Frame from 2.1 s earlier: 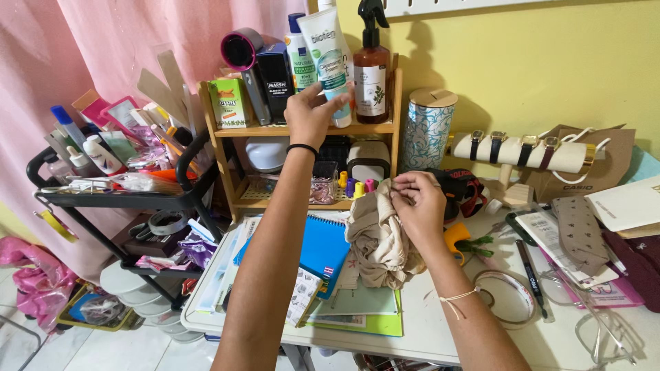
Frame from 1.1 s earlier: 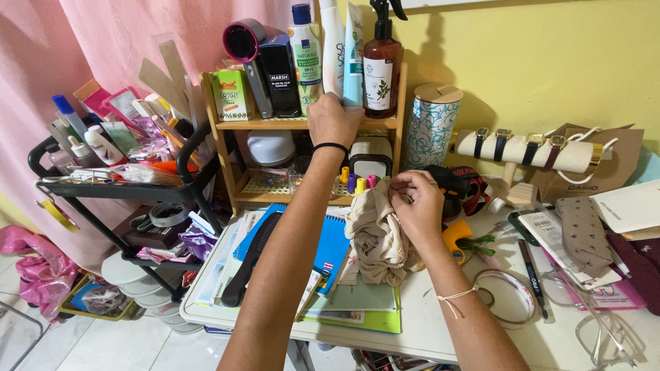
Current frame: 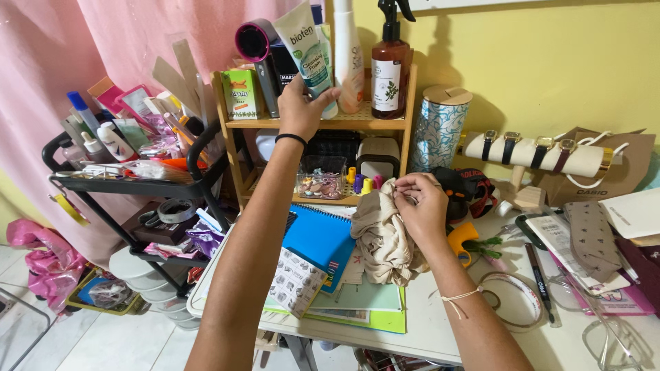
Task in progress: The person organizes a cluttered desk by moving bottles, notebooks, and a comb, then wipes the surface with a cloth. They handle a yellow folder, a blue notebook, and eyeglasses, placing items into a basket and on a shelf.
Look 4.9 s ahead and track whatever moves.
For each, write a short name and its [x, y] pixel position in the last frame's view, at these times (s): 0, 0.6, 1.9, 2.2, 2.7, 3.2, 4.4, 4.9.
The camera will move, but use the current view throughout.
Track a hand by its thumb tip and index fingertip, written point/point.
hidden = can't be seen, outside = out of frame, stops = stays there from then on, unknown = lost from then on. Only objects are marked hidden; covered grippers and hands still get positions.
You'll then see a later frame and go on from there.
white and teal Bioten tube: [308, 57] [320, 70] [333, 63] [335, 65] [333, 64] [338, 75] stops
tall white and peach bottle: [349, 58] [349, 58] [349, 58] [349, 58] [349, 58] [358, 58] [362, 71] [362, 71]
beige cloth: [384, 234] [385, 235] [382, 236] [383, 236] [382, 237] [380, 238] [381, 238] [412, 244]
small pink tube: [492, 262] [492, 262] [492, 262] [492, 262] [492, 262] [492, 262] [492, 262] [503, 240]
left hand: [338, 90]/[322, 80] [343, 104]/[319, 91] [332, 42]/[321, 40] [339, 36]/[312, 26] [323, 28]/[316, 28] outside outside [416, 218]/[405, 208]
right hand: [396, 192]/[398, 182] [396, 192]/[397, 183] [392, 195]/[391, 185] [394, 195]/[392, 185] [394, 196]/[392, 186] [393, 193]/[393, 188] [393, 192]/[392, 186] [463, 172]/[462, 167]

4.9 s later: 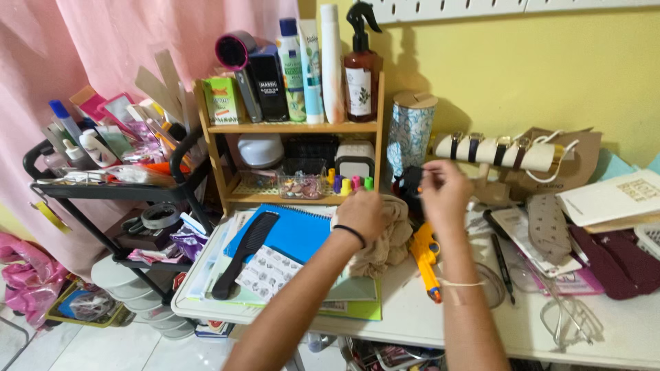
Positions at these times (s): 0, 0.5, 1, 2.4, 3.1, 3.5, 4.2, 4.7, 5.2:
small pink tube: [467, 231] [474, 209] [480, 187] [401, 170] [417, 183] [412, 186] [401, 191] [393, 185] [413, 188]
left hand: [386, 215]/[377, 206] [396, 179]/[393, 160] [389, 173]/[382, 164] [396, 181]/[405, 190] [405, 186]/[410, 172] [405, 191]/[402, 187] [380, 174]/[389, 176] [405, 194]/[403, 189] [414, 195]/[408, 197]
right hand: [426, 170]/[425, 166] [462, 241]/[461, 229] [483, 199]/[488, 201] [417, 192]/[414, 186] [405, 203]/[403, 191] [394, 219]/[388, 208] [394, 207]/[401, 193] [402, 209]/[411, 195] [419, 188]/[418, 189]

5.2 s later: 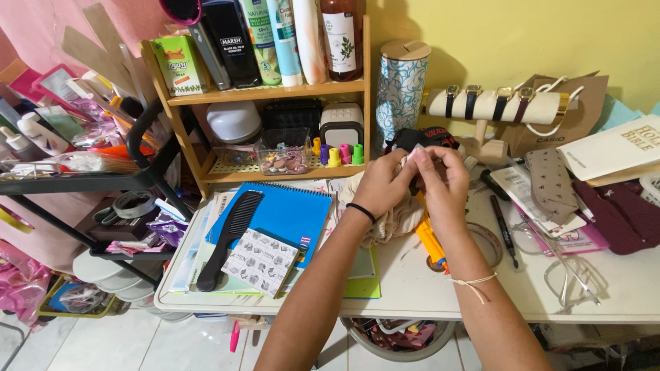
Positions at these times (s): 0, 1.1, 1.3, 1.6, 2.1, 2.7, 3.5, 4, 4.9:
beige cloth: [394, 214] [381, 207] [382, 208] [381, 207] [387, 201] stops
small pink tube: [417, 153] [400, 162] [401, 164] [397, 162] [418, 160] [68, 123] [100, 130] hidden hidden
left hand: [416, 160]/[409, 162] [387, 149]/[388, 148] [393, 154]/[390, 154] [383, 145]/[381, 151] [407, 175]/[407, 153] [52, 113]/[64, 119] [102, 124]/[96, 123] [107, 117]/[108, 113] [98, 117]/[104, 121]
right hand: [422, 153]/[420, 154] [405, 172]/[401, 176] [403, 174]/[397, 176] [401, 175]/[396, 172] [418, 158]/[419, 153] [229, 194]/[226, 182] [228, 201]/[230, 199] [228, 211]/[229, 210] [224, 217]/[224, 214]

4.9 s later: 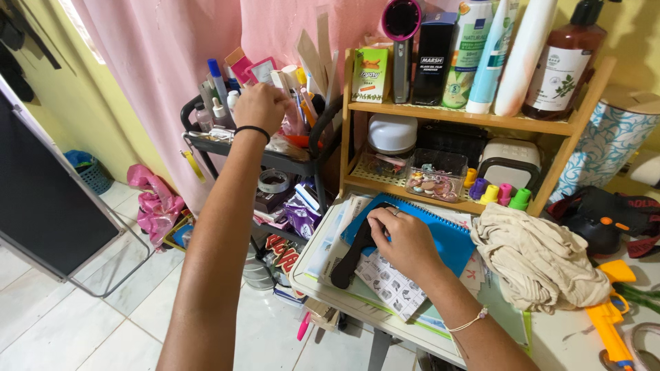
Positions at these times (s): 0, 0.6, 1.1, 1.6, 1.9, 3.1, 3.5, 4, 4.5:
beige cloth: [537, 261] [537, 261] [537, 261] [537, 261] [537, 261] [591, 260] [587, 286] [589, 281] [620, 266]
orange toy gun: [610, 313] [610, 313] [610, 313] [610, 313] [610, 313] [610, 313] [610, 313] [610, 313] [638, 336]
left hand: [288, 101]/[290, 105] [292, 99]/[292, 98] [296, 109]/[291, 104] [306, 123]/[307, 117] [304, 118]/[302, 112] [631, 233]/[598, 165] [606, 245]/[619, 226] [596, 240]/[601, 225] [624, 350]/[595, 331]
right hand: [371, 222]/[370, 220] [372, 222]/[370, 220] [372, 223]/[370, 221] [369, 224]/[368, 225] [369, 226]/[368, 226] outside/[631, 225] [659, 248]/outside outside [654, 293]/outside

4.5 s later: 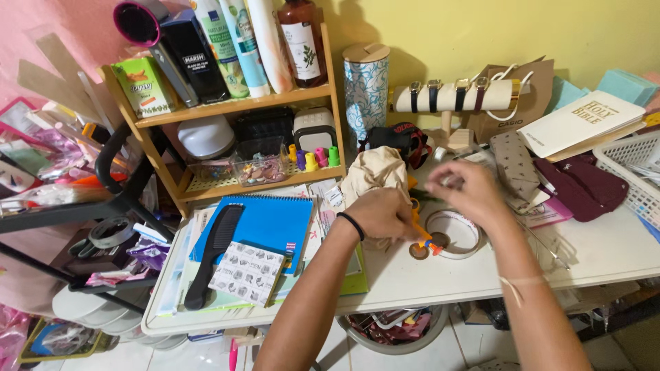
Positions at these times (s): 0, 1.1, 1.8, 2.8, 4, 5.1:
orange toy gun: [420, 227] [437, 203] stops
brown coin: [419, 250] hidden hidden [424, 202] [335, 144] hidden
brown coin: [439, 240] [459, 223] [453, 215] hidden hidden hidden
left hand: [417, 241]/[404, 236] [450, 245]/[444, 225] [443, 221]/[435, 211] [424, 191]/[429, 195] [336, 144]/[335, 135] [208, 158]/[211, 156]
right hand: [428, 191]/[432, 184] [466, 236]/[460, 211] [455, 229]/[455, 209] [457, 212]/[461, 208] [362, 159]/[360, 152] [256, 127]/[258, 121]

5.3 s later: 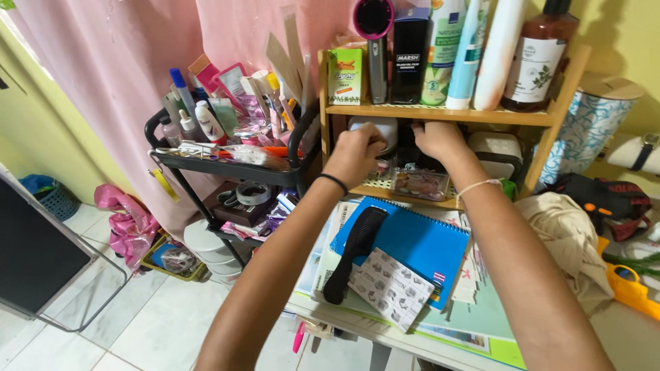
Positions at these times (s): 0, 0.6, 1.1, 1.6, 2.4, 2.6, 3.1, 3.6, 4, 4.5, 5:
left hand: [382, 142]/[380, 139] [395, 140]/[391, 130] [403, 148]/[398, 137] [399, 145]/[399, 125] [397, 148]/[397, 124] [401, 145]/[401, 136] [401, 134]/[405, 134] [413, 132]/[421, 128] [410, 133]/[420, 123] [437, 138]/[437, 126] [425, 124]/[415, 125]
right hand: [414, 125]/[416, 114] [409, 128]/[415, 117] [407, 122]/[416, 113] [413, 130]/[418, 120] [445, 128]/[475, 106] [446, 146]/[438, 128] [451, 157]/[432, 138] [450, 155]/[437, 143] [458, 153]/[445, 133] [462, 141]/[461, 134] [459, 150]/[449, 139]

